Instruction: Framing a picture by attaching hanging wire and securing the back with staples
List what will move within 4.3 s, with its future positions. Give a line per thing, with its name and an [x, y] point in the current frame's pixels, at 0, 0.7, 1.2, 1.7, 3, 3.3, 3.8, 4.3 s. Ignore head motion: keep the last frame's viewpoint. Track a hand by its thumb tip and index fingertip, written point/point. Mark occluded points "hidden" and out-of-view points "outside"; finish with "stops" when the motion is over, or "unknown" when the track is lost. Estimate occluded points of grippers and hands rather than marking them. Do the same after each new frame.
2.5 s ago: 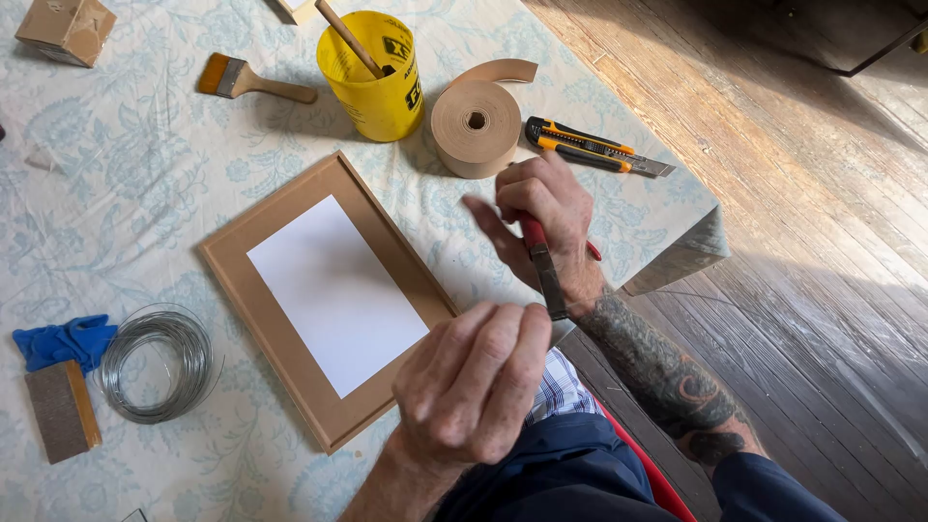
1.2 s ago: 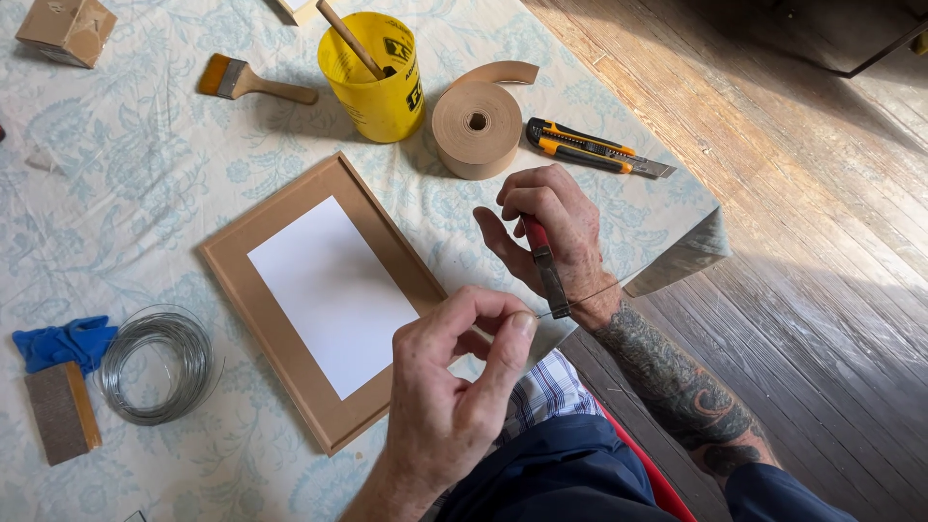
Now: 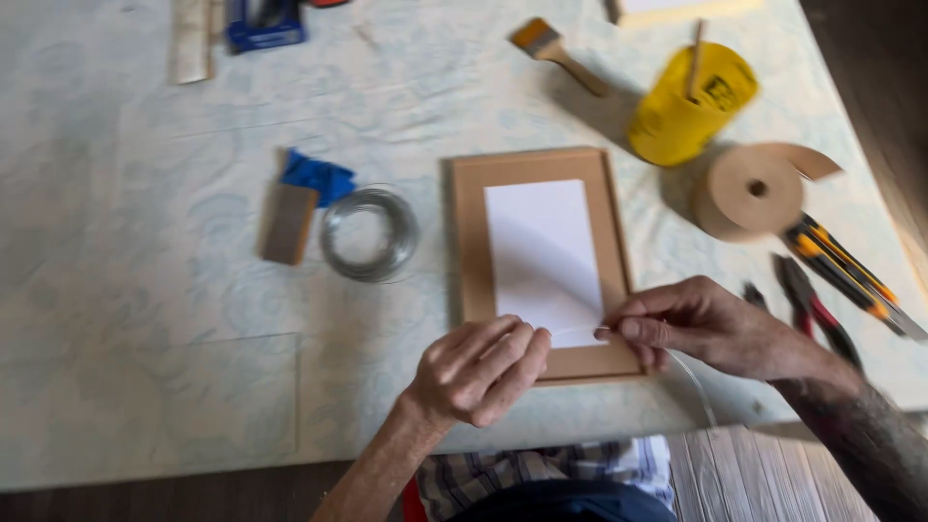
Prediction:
short piece of hanging wire: [638, 341] [595, 299] [592, 308] [589, 318] stops
small cardboard box: outside outside outside [431, 125] [421, 127] [420, 130] [398, 117] [410, 126]
left hand: [536, 341]/[543, 339] [444, 109]/[420, 80] outside [429, 171]/[413, 96] [380, 152]/[406, 125] [409, 169]/[397, 107] [406, 172]/[366, 67] [411, 168]/[379, 71]
right hand: [632, 337]/[596, 325] [572, 363]/[543, 344] [740, 261]/[713, 247] [437, 153]/[428, 103] [479, 131]/[472, 120] [476, 130]/[462, 126] [436, 144]/[419, 146] [400, 112]/[405, 116]

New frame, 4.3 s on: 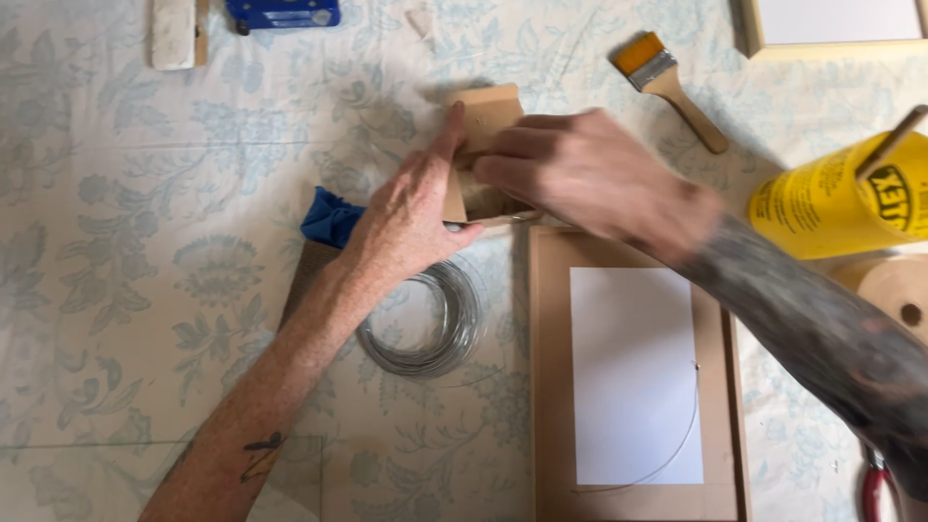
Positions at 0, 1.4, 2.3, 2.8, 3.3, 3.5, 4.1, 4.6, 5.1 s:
small cardboard box: [487, 174] [502, 202] stops
right hand: [497, 178]/[503, 184] [812, 457]/[802, 433] outside outside outside outside outside outside outside

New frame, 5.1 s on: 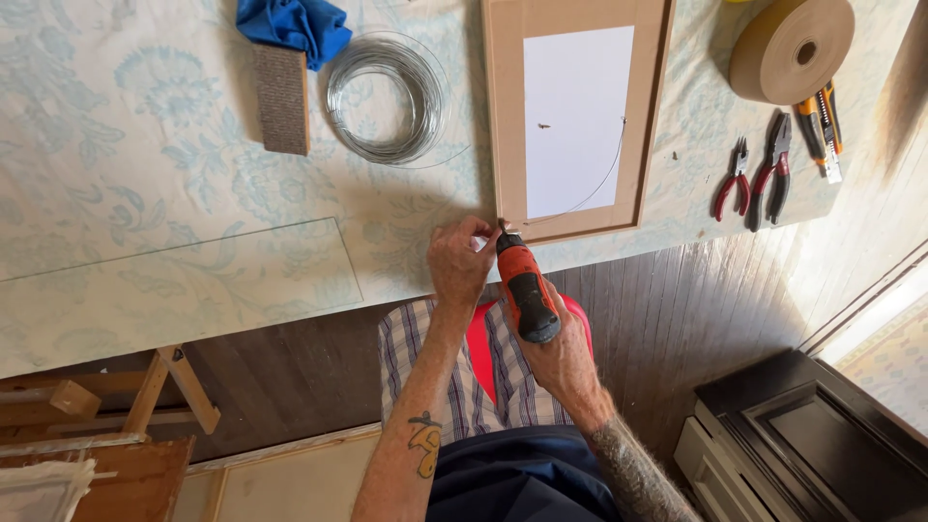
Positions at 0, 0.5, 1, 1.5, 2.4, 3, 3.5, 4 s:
red-and-black cordless drill: [525, 287] [523, 251] [524, 240] [523, 237] [662, 346] [716, 270] [706, 261] [704, 262]
left hand: [501, 231]/[488, 234] [591, 284]/[571, 309] [579, 256]/[568, 295] [570, 252]/[563, 288] [612, 325]/[616, 318] [650, 218]/[631, 229] [646, 208]/[638, 211] [648, 205]/[644, 204]
right hand: [502, 310]/[532, 277] [508, 322]/[530, 282] [522, 319]/[536, 292] [527, 320]/[536, 307] [618, 362]/[632, 356] [673, 289]/[681, 279] [666, 285]/[672, 271] [665, 284]/[671, 274]

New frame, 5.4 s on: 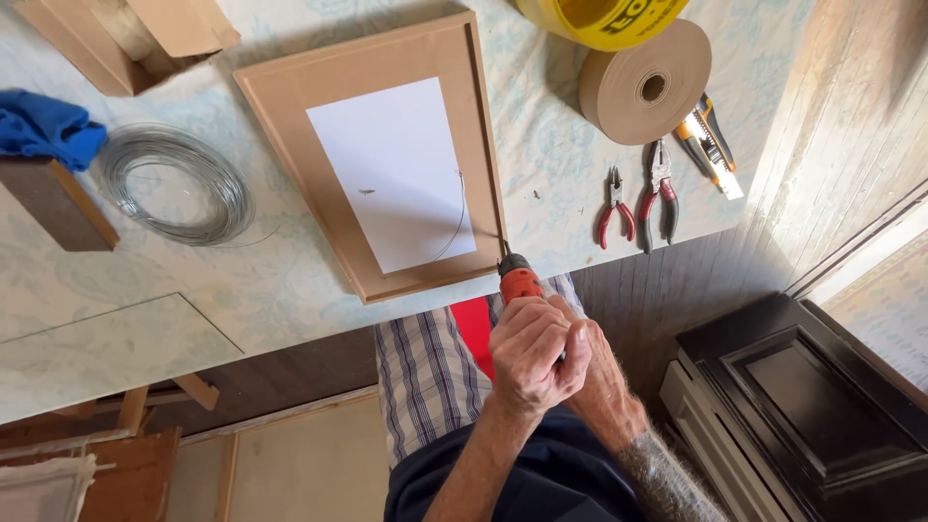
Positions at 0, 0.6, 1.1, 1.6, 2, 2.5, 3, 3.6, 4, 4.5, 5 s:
short piece of hanging wire: [455, 232] [455, 232] [455, 232] [455, 232] [433, 220] [409, 202] [416, 211] [399, 219] [377, 220] [369, 219] [356, 224]
red-and-black cordless drill: [521, 284] [524, 304] [627, 368] [563, 226] [563, 169] [557, 192] stops
small screw: [536, 193] [536, 193] [536, 193] [536, 193] [536, 193] [457, 238] [375, 284] [340, 291] [326, 296] [339, 298] [349, 312]
left hand: [582, 324]/[570, 349] [580, 323]/[569, 350] [423, 307]/[419, 298] [394, 282]/[384, 273] [385, 275]/[384, 272] [380, 277]/[373, 271] [366, 282]/[362, 282] [343, 285]/[335, 280] [337, 289]/[319, 279] [346, 296]/[336, 282] [348, 313]/[348, 302]
right hand: [529, 303]/[540, 281] [554, 368]/[564, 329] [541, 327]/[575, 267] [517, 190]/[534, 152] [557, 195]/[577, 192] [511, 226]/[516, 216] [381, 290]/[374, 283] [345, 299]/[338, 292] [332, 301]/[328, 292] [341, 304]/[340, 294] [347, 315]/[357, 300]

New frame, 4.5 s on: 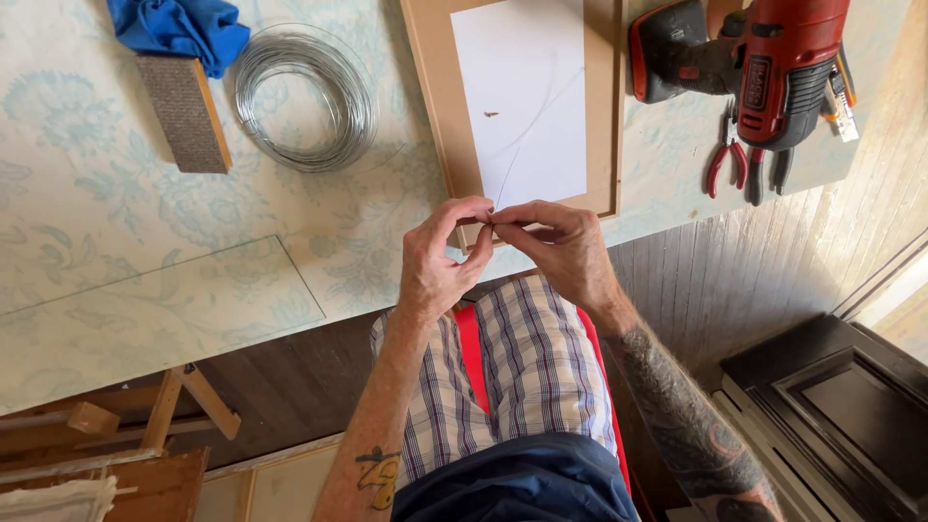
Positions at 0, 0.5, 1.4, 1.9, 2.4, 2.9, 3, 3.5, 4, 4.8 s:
short piece of hanging wire: [525, 138] [514, 140] [600, 167] [614, 171] [607, 183] [602, 197] [602, 197] [606, 200] [604, 205] [541, 145]
small screw: [490, 222] [504, 234] [547, 216] [560, 225] hidden hidden hidden hidden hidden hidden
left hand: [489, 227]/[491, 201] [499, 239]/[510, 217] [540, 220]/[535, 209] [552, 230]/[533, 212] [553, 240]/[541, 224] [558, 248]/[552, 225] [559, 248]/[553, 227] [561, 252]/[557, 240] [550, 255]/[557, 242] [457, 228]/[464, 223]
right hand: [492, 229]/[491, 218] [501, 239]/[509, 224] [546, 228]/[554, 217] [563, 237]/[582, 212] [568, 246]/[575, 229] [564, 245]/[564, 244] [563, 242]/[565, 243] [571, 246]/[568, 241] [562, 244]/[553, 223] [481, 209]/[481, 222]

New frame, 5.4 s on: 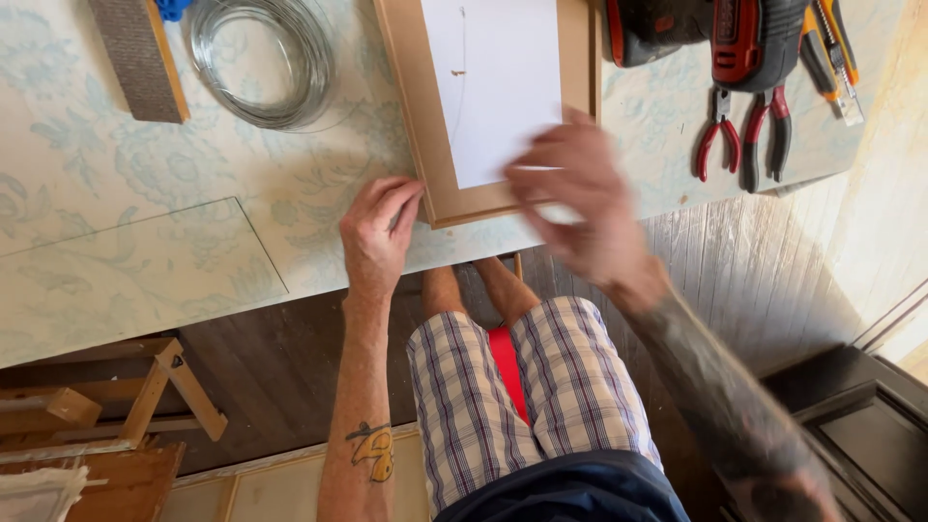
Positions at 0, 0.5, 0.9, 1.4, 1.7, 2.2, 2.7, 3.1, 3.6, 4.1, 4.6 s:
short piece of hanging wire: [460, 101] [505, 149] [481, 123] [477, 151] [485, 160] [492, 157] [475, 135] [471, 131] [394, 120] [412, 109] [415, 113]
red-and-black cordless drill: [732, 36] [732, 36] [716, 18] [481, 287] [467, 282] [459, 269] [464, 261] stops
left hand: [419, 195]/[419, 182] [425, 199]/[425, 192] [422, 201]/[412, 175] [412, 206]/[398, 174] [415, 204]/[402, 175] [418, 204]/[411, 176] [420, 203]/[408, 175] stops
right hand: [507, 187]/[512, 177] [644, 88]/[750, 23] outside [463, 329]/[486, 322] [446, 319]/[480, 327] [443, 310]/[475, 309] [453, 298]/[480, 281] [467, 301]/[490, 286] [472, 298]/[484, 282] stops

